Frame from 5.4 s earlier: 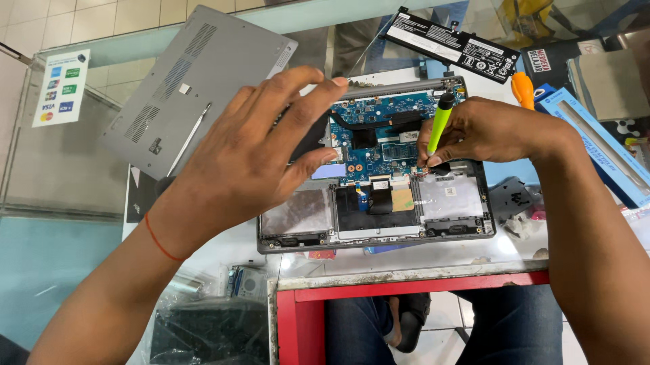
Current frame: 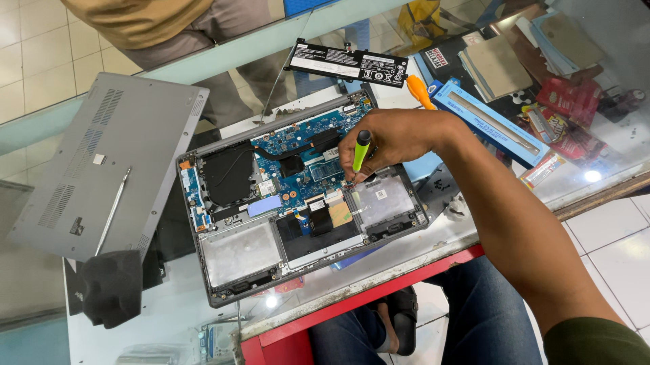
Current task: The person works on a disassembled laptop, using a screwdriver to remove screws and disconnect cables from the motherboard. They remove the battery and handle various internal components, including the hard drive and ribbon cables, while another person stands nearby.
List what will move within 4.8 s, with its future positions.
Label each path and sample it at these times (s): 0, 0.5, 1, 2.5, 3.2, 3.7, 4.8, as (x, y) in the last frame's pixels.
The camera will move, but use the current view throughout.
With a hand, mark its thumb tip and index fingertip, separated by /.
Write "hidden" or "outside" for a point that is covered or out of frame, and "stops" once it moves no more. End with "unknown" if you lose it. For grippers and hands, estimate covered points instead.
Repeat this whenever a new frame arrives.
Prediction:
neon green screwdriver: (360, 157) (360, 158) (357, 163) hidden hidden hidden (316, 153)
right hand: (357, 184)/(346, 177) (356, 185)/(346, 179) (358, 184)/(346, 180) (386, 147)/(392, 141) (405, 140)/(404, 148) (401, 145)/(404, 148) (381, 144)/(378, 141)

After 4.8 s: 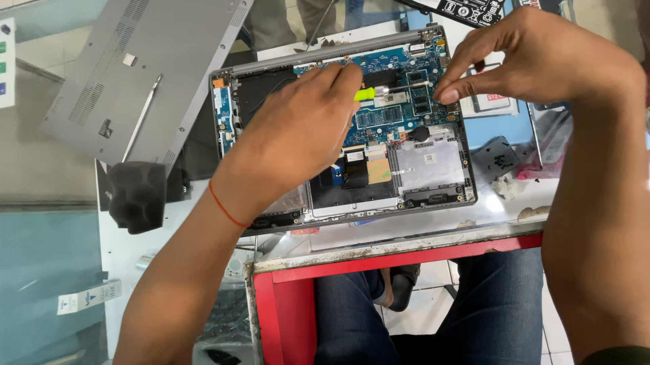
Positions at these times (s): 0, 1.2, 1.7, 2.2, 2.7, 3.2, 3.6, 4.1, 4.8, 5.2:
neon green screwdriver: (372, 93) (338, 149) (351, 134) (355, 134) (325, 159) (338, 163) (342, 163) (342, 165) (307, 140) (327, 150)
left hand: (328, 109)/(339, 107) (338, 151)/(344, 143) (348, 144)/(344, 140) (347, 146)/(341, 140) (345, 170)/(331, 204) (346, 175)/(335, 203) (349, 174)/(339, 196) (348, 177)/(334, 198) (327, 149)/(319, 163) (321, 155)/(328, 146)
right hand: (448, 97)/(445, 93) (386, 140)/(380, 136) (363, 147)/(380, 136) (364, 148)/(373, 133) (379, 162)/(372, 153) (365, 168)/(375, 179) (362, 165)/(368, 173) (367, 168)/(372, 172) (377, 185)/(383, 186) (372, 187)/(382, 189)

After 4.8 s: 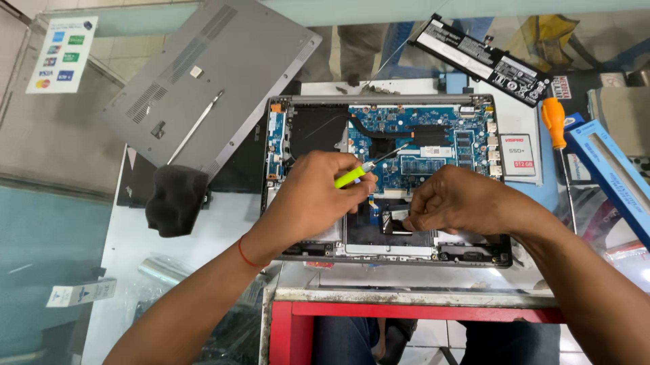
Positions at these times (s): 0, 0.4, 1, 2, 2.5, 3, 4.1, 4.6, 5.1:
neon green screwdriver: (356, 173) (369, 186) (380, 207) (384, 216) (387, 221) (391, 225) stops
left hand: (374, 186)/(364, 198) (363, 189)/(370, 182) (361, 207)/(359, 195) (355, 188)/(359, 195) (355, 184)/(357, 210) (363, 189)/(364, 207) (356, 190)/(365, 204) (361, 190)/(367, 201) (369, 190)/(371, 199)
right hand: (411, 228)/(416, 230) (406, 230)/(416, 234) (402, 240)/(428, 242) (406, 179)/(406, 170) stops

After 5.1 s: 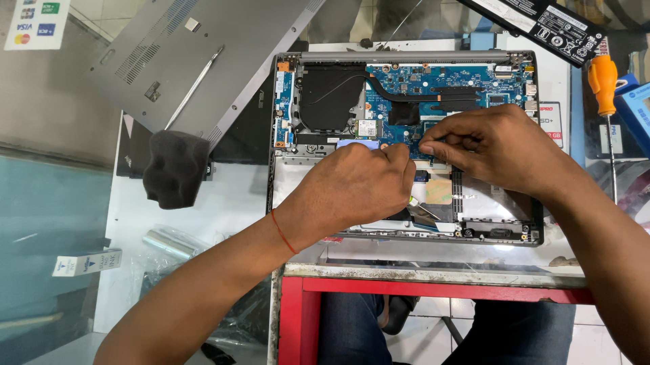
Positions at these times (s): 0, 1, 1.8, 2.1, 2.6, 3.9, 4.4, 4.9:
neon green screwdriver: (411, 201) (410, 197) (410, 199) (410, 200) (410, 197) (412, 198) (406, 192) (377, 136)
left hand: (387, 164)/(388, 174) (379, 157)/(384, 174) (373, 164)/(383, 179) (375, 165)/(383, 181) (376, 164)/(382, 179) (376, 161)/(385, 176) (371, 157)/(380, 168) (384, 145)/(377, 155)
right hand: (427, 152)/(425, 142) (427, 152)/(424, 143) (426, 154)/(424, 146) (425, 154)/(424, 147) (426, 153)/(424, 146) (428, 153)/(425, 145) (426, 153)/(425, 144) (418, 168)/(413, 155)

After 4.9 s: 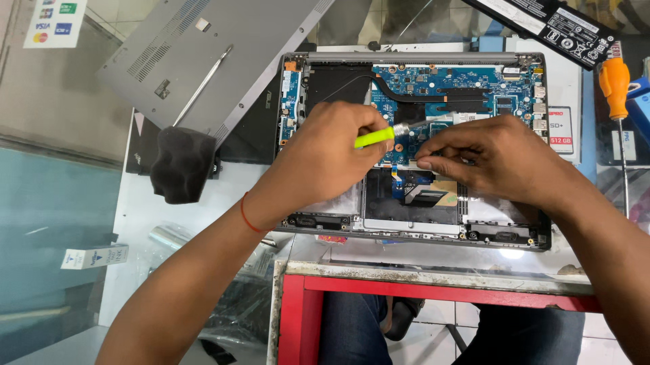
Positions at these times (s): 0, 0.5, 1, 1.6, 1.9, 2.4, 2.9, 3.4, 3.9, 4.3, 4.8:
neon green screwdriver: (382, 135) (341, 172) (351, 175) (360, 182) (341, 159) (260, 50) (282, 112) hidden hidden hidden hidden
left hand: (388, 144)/(382, 155) (368, 184)/(386, 176) (376, 193)/(397, 172) (380, 200)/(399, 177) (359, 171)/(361, 153) (257, 66)/(245, 50) (218, 109)/(244, 112) (264, 123)/(286, 136) (305, 123)/(320, 132) (332, 132)/(340, 154) (351, 127)/(364, 121)
right hand: (423, 169)/(418, 156) (418, 182)/(395, 177) (429, 179)/(400, 174) (420, 176)/(401, 178) (422, 171)/(404, 174) (357, 153)/(347, 138) (342, 159)/(334, 146) (351, 162)/(349, 146) (350, 163)/(346, 144) (371, 139)/(370, 135) (365, 141)/(369, 135)

